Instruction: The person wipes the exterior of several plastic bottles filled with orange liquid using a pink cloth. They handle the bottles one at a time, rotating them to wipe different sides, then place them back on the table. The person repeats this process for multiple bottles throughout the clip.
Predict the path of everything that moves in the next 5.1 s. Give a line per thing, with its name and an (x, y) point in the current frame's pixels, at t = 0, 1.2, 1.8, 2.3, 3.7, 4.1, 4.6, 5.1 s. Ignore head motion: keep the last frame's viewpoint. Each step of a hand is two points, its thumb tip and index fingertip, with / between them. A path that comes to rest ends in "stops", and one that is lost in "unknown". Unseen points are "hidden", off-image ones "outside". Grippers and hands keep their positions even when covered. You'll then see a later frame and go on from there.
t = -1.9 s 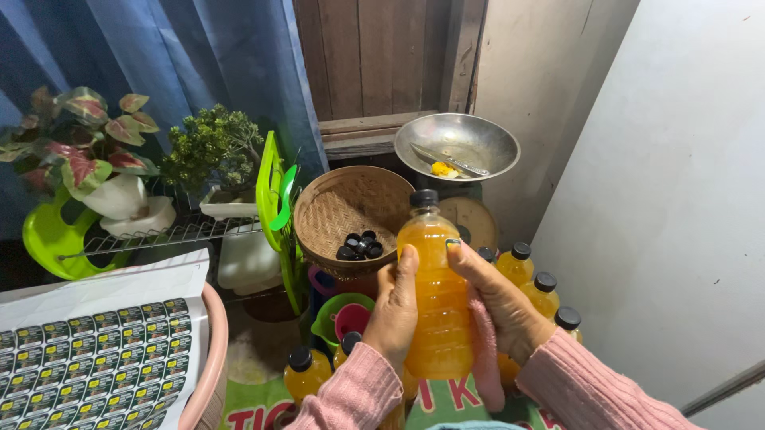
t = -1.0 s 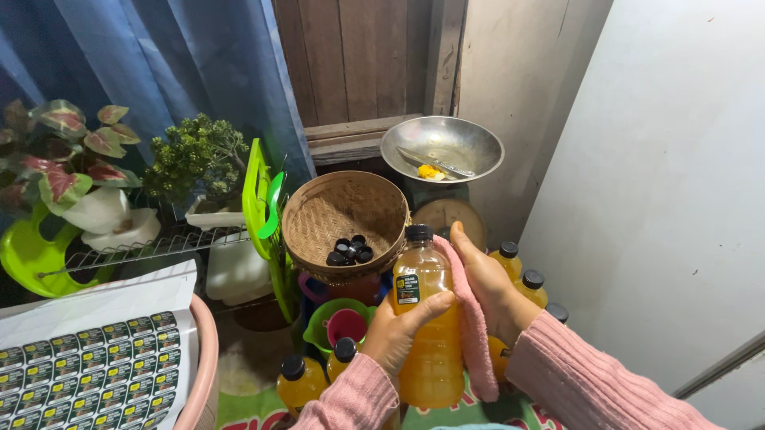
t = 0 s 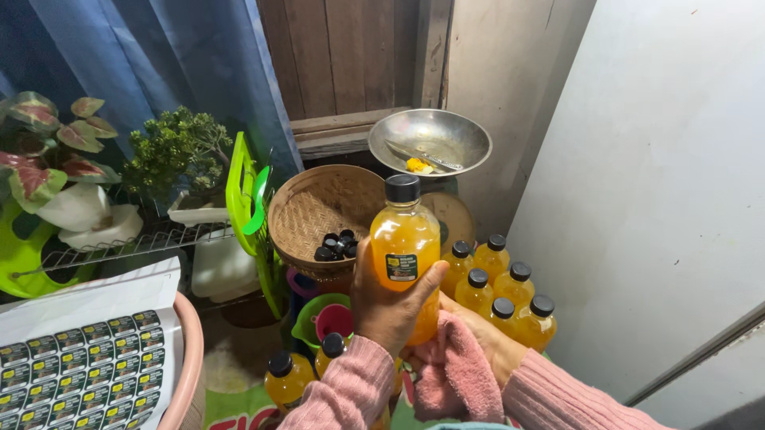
pink cloth: (458, 370) (459, 365) (465, 373) (456, 371) (461, 369) (453, 379) (468, 378) (461, 339)
bottle of orange liquid: (405, 263) (407, 258) (403, 262) (405, 268) (414, 279) (413, 267) (419, 266) (412, 274)
left hand: (443, 267)/(397, 240) (446, 261)/(401, 237) (439, 261)/(398, 241) (440, 263)/(403, 245) (451, 279)/(407, 253) (455, 268)/(403, 243) (460, 270)/(404, 239) (450, 273)/(408, 252)
right hand: (450, 312)/(426, 313) (435, 301)/(417, 302) (439, 296)/(433, 312) (433, 276)/(403, 290) (442, 275)/(404, 284) (435, 288)/(410, 303) (422, 301)/(425, 330) (466, 259)/(445, 268)

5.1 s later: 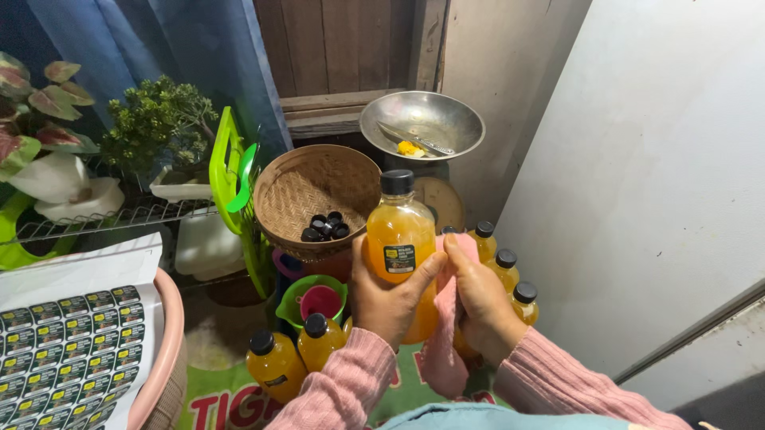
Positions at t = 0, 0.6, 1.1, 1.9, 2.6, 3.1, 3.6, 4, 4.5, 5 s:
pink cloth: (448, 322) (461, 258) (466, 318) (443, 355) (455, 363) (389, 269) (310, 298) (287, 337) (284, 345) (285, 345)
bottle of orange liquid: (402, 257) (421, 274) (430, 261) (428, 234) (410, 266) (329, 353) (230, 402) (227, 419) (249, 407) (253, 398)
left hand: (440, 257)/(398, 234) (453, 279)/(422, 251) (463, 277)/(417, 240) (460, 255)/(405, 219) (447, 276)/(405, 238) (393, 349)/(354, 294) (343, 386)/(286, 311) (321, 402)/(292, 324) (320, 384)/(300, 340) (317, 397)/(304, 353)
right hand: (457, 244)/(434, 253) (463, 178)/(418, 190) (442, 218)/(410, 224) (415, 284)/(391, 301) (430, 277)/(419, 288) (352, 308)/(345, 261) (274, 343)/(273, 300) (271, 383)/(272, 336) (274, 376)/(276, 333) (272, 377)/(278, 335)

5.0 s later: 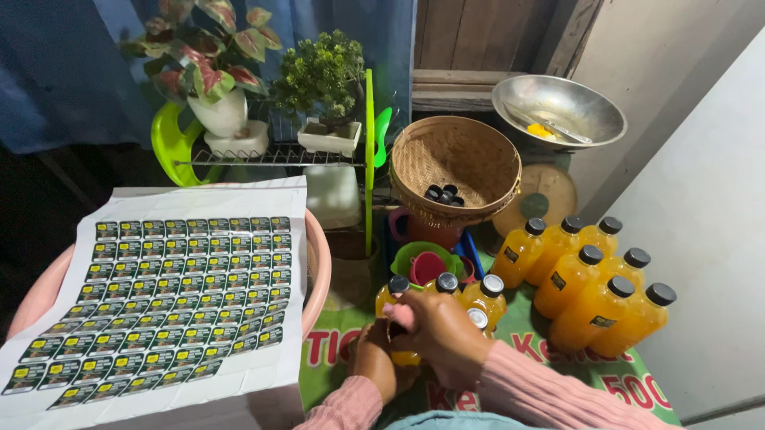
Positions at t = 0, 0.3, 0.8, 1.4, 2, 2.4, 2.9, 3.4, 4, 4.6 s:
pink cloth: (402, 315) (458, 298) (444, 326) (484, 304) (607, 283) (629, 295) (628, 298) (741, 284) (721, 274) (673, 357)
bottle of orange liquid: (404, 349) (394, 369) (394, 376) (392, 378) (401, 377) stops
bottle of orange liquid: (633, 320) (633, 320) (633, 320) (633, 320) (631, 355) (649, 340) (667, 343) outside outside outside
bottle of orange liquid: (469, 340) (469, 340) (445, 373) (432, 371) stops
left hand: (416, 371)/(404, 330) (419, 362)/(399, 313) (400, 349)/(403, 342) (400, 348)/(402, 341) (518, 362)/(502, 342) (569, 361)/(548, 337) (592, 361)/(564, 336) (708, 341)/(624, 262) (670, 267)/(610, 240) (728, 258)/(651, 220)
right hand: (391, 342)/(394, 307) (451, 329)/(455, 293) (446, 345)/(443, 315) (469, 320)/(473, 298) (586, 293)/(612, 269) (620, 308)/(631, 290) (618, 320)/(623, 300) (681, 268)/(664, 243) (748, 222)/(696, 176) (626, 263)/(591, 269)

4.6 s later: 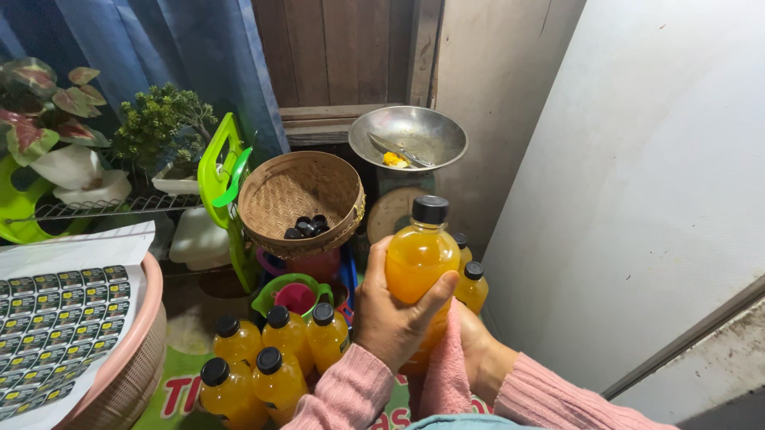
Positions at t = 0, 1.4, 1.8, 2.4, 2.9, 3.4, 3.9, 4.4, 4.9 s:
pink cloth: (446, 370) (446, 368) (438, 354) (454, 289) (439, 356) (433, 370) (435, 370) (434, 307) (440, 361)
bottle of orange liquid: (421, 281) (425, 275) (404, 251) (412, 276) (410, 261) (415, 256) (389, 265) (397, 299) (400, 300)
left hand: (453, 276)/(409, 238) (450, 276)/(409, 227) (471, 277)/(379, 230) (450, 289)/(415, 248) (449, 279)/(415, 234) (451, 278)/(404, 223) (426, 267)/(376, 241) (426, 304)/(397, 266) (432, 310)/(399, 265)
right hand: (417, 278)/(385, 286) (422, 267)/(391, 268) (437, 261)/(408, 262) (471, 208)/(416, 200) (417, 263)/(388, 269) (416, 273)/(388, 274) (425, 281)/(403, 283) (448, 220)/(391, 228) (420, 262)/(391, 274)

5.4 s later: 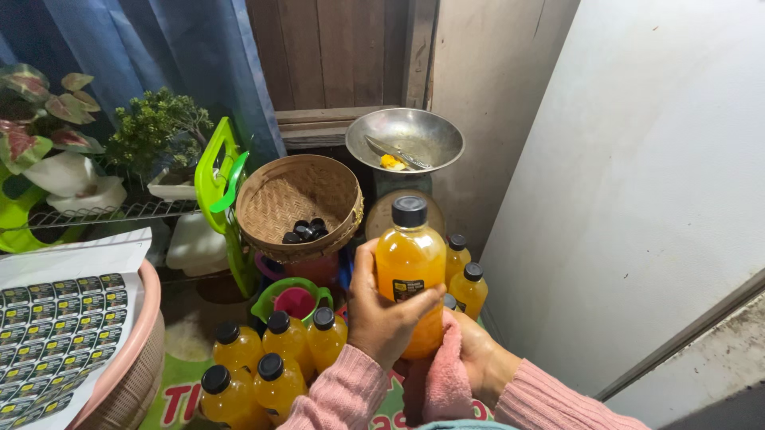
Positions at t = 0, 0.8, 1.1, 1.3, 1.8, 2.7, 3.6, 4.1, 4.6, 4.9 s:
pink cloth: (445, 376) (448, 373) (450, 372) (454, 373) (452, 373) (448, 370) (446, 371) (451, 372) (456, 365) (448, 360)
bottle of orange liquid: (410, 277) (408, 267) (408, 260) (405, 261) (405, 259) (379, 267) (385, 272) (385, 273) (395, 257) (396, 259)
left hand: (440, 288)/(403, 245) (436, 273)/(388, 239) (435, 271)/(390, 234) (433, 271)/(389, 236) (435, 270)/(391, 233) (425, 272)/(378, 236) (428, 271)/(378, 236) (430, 274)/(379, 240) (432, 271)/(388, 236) (434, 273)/(386, 235)
right hand: (417, 299)/(395, 307) (437, 277)/(413, 298) (434, 280)/(399, 318) (429, 279)/(403, 328) (431, 281)/(400, 327) (427, 276)/(403, 305) (433, 281)/(412, 301) (433, 282)/(412, 306) (427, 278)/(406, 329) (439, 284)/(421, 295)

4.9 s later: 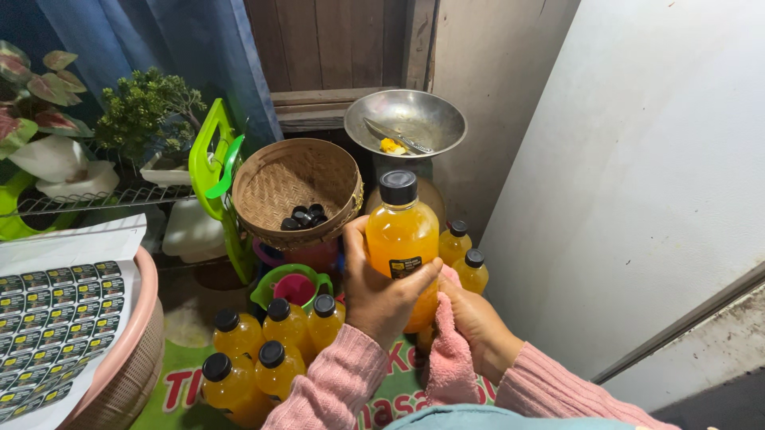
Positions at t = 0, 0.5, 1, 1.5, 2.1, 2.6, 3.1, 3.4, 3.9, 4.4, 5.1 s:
pink cloth: (451, 346) (454, 325) (417, 299) (362, 323) (335, 332) (349, 324) (420, 278) (456, 273) (466, 279) (463, 277) (478, 243)
bottle of orange liquid: (403, 251) (391, 266) (361, 304) (311, 350) (288, 357) (310, 347) (331, 289) (348, 246) (348, 246) (348, 246) hidden
bottle of orange liquid: hidden hidden (423, 302) (423, 302) (423, 302) (423, 302) (423, 302) (423, 302) (404, 251) (406, 273) (458, 248)
left hand: (438, 260)/(388, 220) (430, 280)/(385, 239) (421, 330)/(381, 282) (364, 360)/(345, 321) (335, 374)/(333, 355) (350, 365)/(352, 346) (394, 321)/(381, 301) (433, 282)/(420, 260) (411, 258)/(410, 238) (404, 272)/(415, 258) (458, 242)/(443, 234)
right hand: (442, 270)/(424, 281) (449, 244)/(424, 259) (380, 286)/(395, 256) (344, 345)/(343, 313) (337, 365)/(325, 323) (357, 356)/(334, 314) (403, 269)/(409, 250) (449, 242)/(449, 240) (461, 242)/(457, 240) (457, 241)/(454, 239) (485, 194)/(463, 195)

